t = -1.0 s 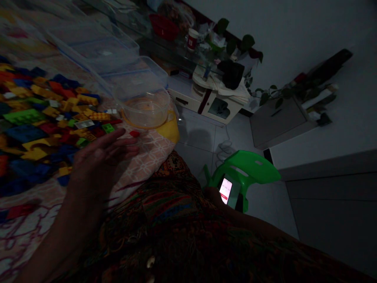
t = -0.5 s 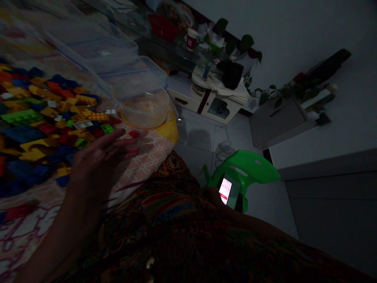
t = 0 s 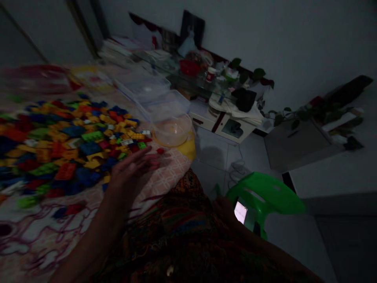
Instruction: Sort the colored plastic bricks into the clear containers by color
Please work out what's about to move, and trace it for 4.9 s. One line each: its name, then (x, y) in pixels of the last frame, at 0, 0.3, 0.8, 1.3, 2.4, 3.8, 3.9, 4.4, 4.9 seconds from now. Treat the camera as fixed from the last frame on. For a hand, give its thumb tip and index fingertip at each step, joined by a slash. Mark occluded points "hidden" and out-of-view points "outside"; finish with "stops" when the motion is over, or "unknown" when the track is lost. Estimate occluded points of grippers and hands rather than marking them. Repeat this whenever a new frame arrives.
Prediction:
left hand: (137, 164)/(148, 150) (116, 161)/(126, 148) (98, 162)/(102, 158) (132, 168)/(135, 159) (73, 195)/(23, 183) (55, 166)/(12, 148) (57, 170)/(17, 152) (31, 181)/(1, 167) (25, 180)/outside
right hand: (210, 194)/(212, 201) (191, 179)/(196, 187) (157, 162)/(163, 169) (154, 164)/(158, 170) (104, 194)/(81, 193) (123, 177)/(103, 176) (124, 177)/(106, 175) (131, 169)/(119, 168) (132, 168)/(121, 167)

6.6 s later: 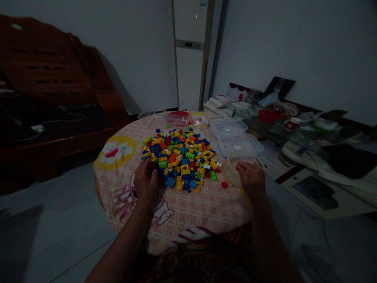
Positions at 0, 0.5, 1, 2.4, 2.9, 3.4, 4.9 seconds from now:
small red brick: (238, 167) (235, 178) stops
right hand: (239, 166)/(236, 165) (245, 167)/(241, 163) (217, 184)/(213, 187) (211, 165)/(208, 155) (205, 171)/(200, 162) (201, 175)/(194, 168) (230, 188)/(226, 184)

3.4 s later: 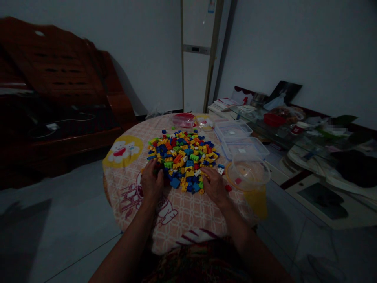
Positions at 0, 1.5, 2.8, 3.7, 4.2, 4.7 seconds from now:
left hand: (161, 170)/(157, 159) (162, 170)/(159, 159) (229, 188)/(234, 190) (176, 165)/(177, 158) stops
right hand: (205, 177)/(199, 169) (234, 191)/(230, 187) (247, 193)/(244, 191) (242, 194)/(238, 189) (242, 194)/(237, 188) (230, 190)/(230, 186)

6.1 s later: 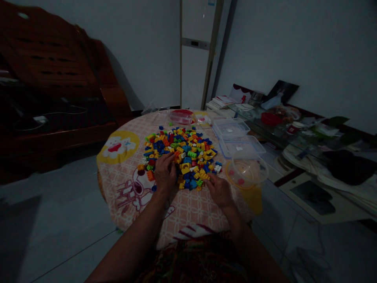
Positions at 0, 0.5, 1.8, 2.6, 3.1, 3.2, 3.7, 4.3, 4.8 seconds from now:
yellow brick: hidden hidden hidden (206, 170) (230, 140) (231, 143) (230, 148) stops
right hand: (206, 179)/(206, 176) (205, 179)/(204, 180) (211, 171)/(208, 173) (207, 172)/(206, 172) (232, 145)/(234, 144) (234, 146)/(236, 144) (217, 154)/(216, 154) (200, 172)/(201, 173) (205, 167)/(207, 162)

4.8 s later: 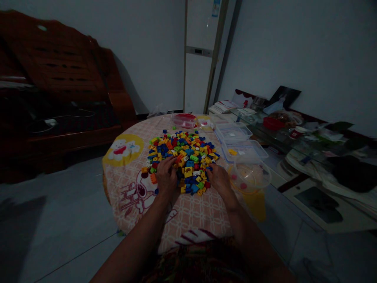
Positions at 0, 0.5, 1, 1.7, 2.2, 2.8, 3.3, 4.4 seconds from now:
right hand: (208, 170)/(209, 165) (210, 174)/(209, 170) (192, 170)/(194, 166) (203, 173)/(203, 171) (207, 164)/(209, 163) (203, 169)/(205, 168) (209, 170)/(211, 170) (209, 173)/(208, 176)

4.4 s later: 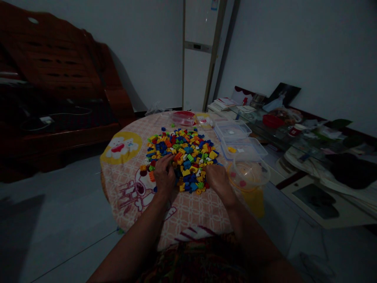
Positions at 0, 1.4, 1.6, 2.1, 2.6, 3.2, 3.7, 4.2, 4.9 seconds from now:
little red brick piece: hidden hidden (217, 160) (243, 162) hidden hidden hidden hidden hidden
right hand: (207, 171)/(207, 173) (209, 167)/(210, 169) (219, 163)/(221, 164) (243, 163)/(245, 162) (220, 178)/(217, 172) (222, 178)/(222, 178) (219, 172)/(218, 175) unknown

